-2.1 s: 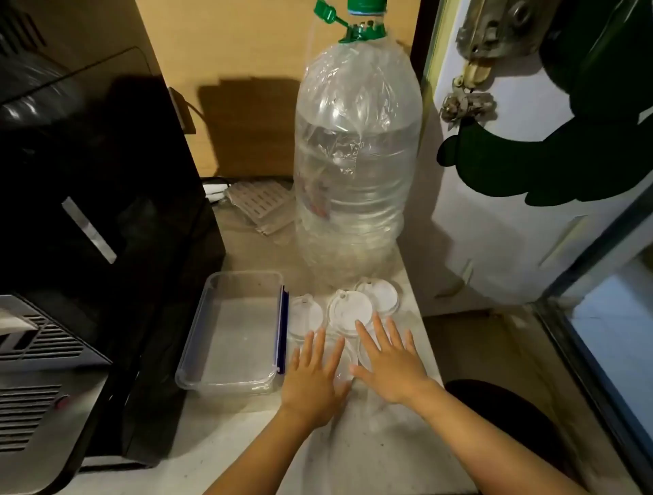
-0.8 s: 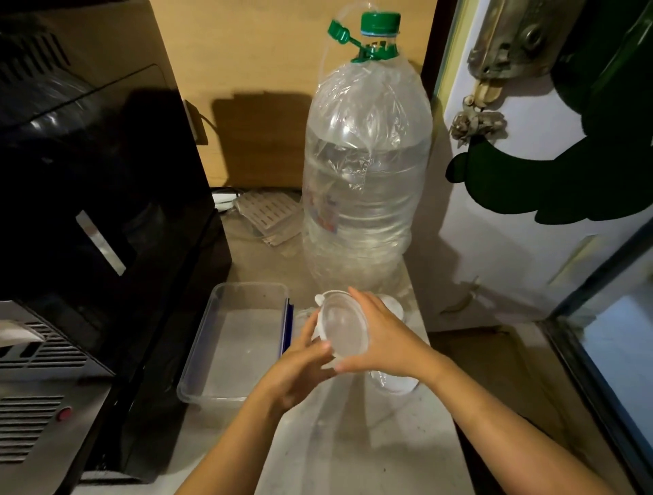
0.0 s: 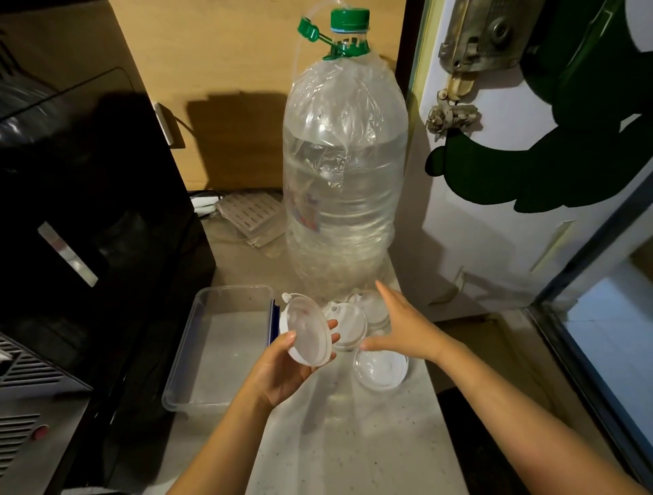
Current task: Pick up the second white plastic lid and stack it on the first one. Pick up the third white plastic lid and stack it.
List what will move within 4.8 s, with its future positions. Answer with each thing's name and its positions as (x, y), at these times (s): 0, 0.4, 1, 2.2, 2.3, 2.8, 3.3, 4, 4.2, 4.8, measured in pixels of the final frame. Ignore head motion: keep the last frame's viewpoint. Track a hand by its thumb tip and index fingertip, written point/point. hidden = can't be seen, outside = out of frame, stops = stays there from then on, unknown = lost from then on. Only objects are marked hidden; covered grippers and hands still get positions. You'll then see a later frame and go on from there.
white plastic lid: (307, 331) (307, 341) (304, 339) (303, 326) (302, 326) (278, 320) (273, 317) (280, 297) (282, 283) (273, 276)
white plastic lid: (382, 365) (376, 357) (377, 329) (312, 326) (311, 326) (285, 319) (280, 318) (285, 297) (288, 283) (280, 277)
white plastic lid: (344, 322) (344, 322) (344, 322) (344, 322) (344, 322) (344, 322) (340, 324) (328, 282) (319, 269) (296, 269)
left hand: (306, 340)/(330, 319) (305, 349)/(324, 329) (304, 342)/(322, 328) (306, 330)/(331, 312) (307, 329)/(329, 312) (284, 324)/(305, 308) (278, 323)/(297, 307) (291, 303)/(292, 286) (295, 296)/(301, 274) (289, 287)/(302, 266)
right hand: (353, 347)/(374, 276) (349, 376)/(387, 319) (353, 354)/(382, 300) (303, 374)/(297, 278) (301, 374)/(295, 279) (339, 336)/(344, 275) (336, 349)/(342, 290) (323, 310)/(328, 251) (313, 296)/(319, 230) (307, 271)/(295, 225)

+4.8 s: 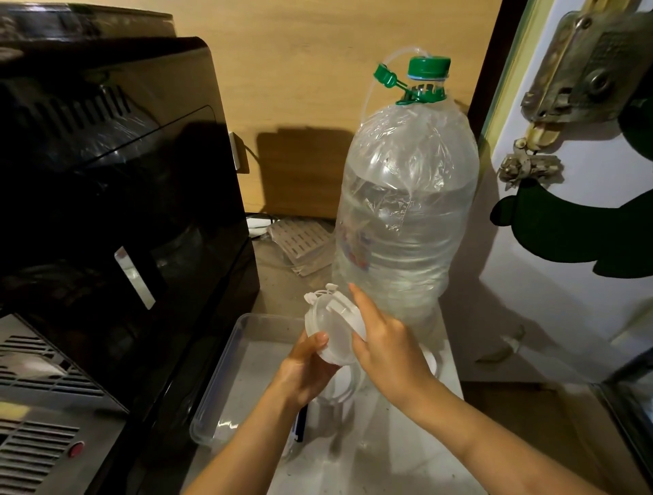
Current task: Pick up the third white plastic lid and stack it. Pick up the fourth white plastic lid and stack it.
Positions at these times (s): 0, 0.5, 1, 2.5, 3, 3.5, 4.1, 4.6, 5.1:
white plastic lid: (324, 330) (319, 329) (325, 331) (293, 338) (300, 332) (313, 317) hidden hidden hidden
white plastic lid: (345, 317) (331, 321) (334, 327) (302, 335) (309, 330) (321, 314) hidden hidden hidden
white plastic lid: (338, 384) (338, 384) hidden (332, 367) (354, 332) (336, 303) (320, 310) (323, 318) (331, 324)
left hand: (337, 340)/(349, 312) (331, 342)/(349, 322) (333, 357)/(351, 339) (301, 348)/(315, 321) (307, 340)/(316, 314) (326, 327)/(335, 297) (319, 327)/(335, 309) (322, 334)/(338, 312) (325, 343)/(335, 310)
right hand: (355, 320)/(349, 269) (340, 349)/(328, 308) (312, 357)/(314, 302) (319, 392)/(338, 344) (342, 360)/(359, 314) (348, 340)/(320, 284) (314, 369)/(297, 292) (325, 366)/(310, 293) (399, 365)/(434, 340)

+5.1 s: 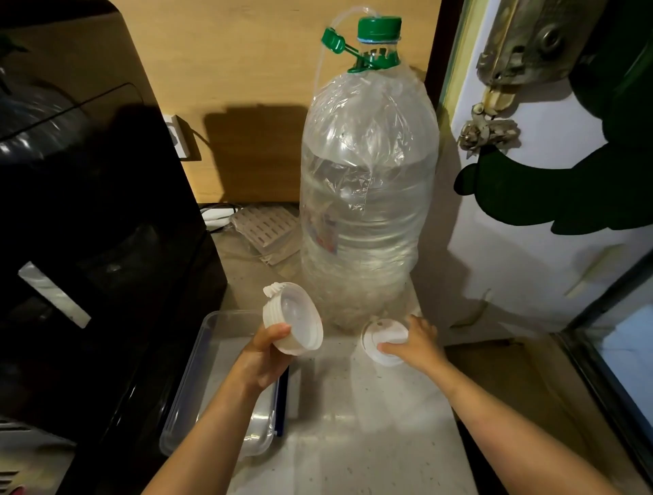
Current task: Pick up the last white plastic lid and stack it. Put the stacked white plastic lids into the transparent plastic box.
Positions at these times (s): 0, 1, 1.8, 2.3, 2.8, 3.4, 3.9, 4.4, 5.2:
white plastic lid: hidden hidden hidden hidden hidden (258, 284) (231, 308) (232, 350) (242, 370)
white plastic lid: (386, 342) (377, 334) (323, 287) (300, 300) (295, 291) hidden hidden hidden hidden
left hand: (290, 339)/(303, 300) (297, 338)/(306, 302) (303, 320)/(317, 293) (301, 315)/(315, 294) (300, 307)/(310, 289) (243, 271)/(265, 267) (219, 315)/(204, 296) (220, 357)/(211, 346) (222, 370)/(218, 361)
right hand: (376, 345)/(408, 315) (366, 346)/(391, 308) (325, 302)/(312, 274) (293, 324)/(288, 279) (276, 340)/(284, 273) (262, 304)/(264, 269) (253, 306)/(254, 287) (249, 340)/(247, 330) (254, 359)/(253, 341)

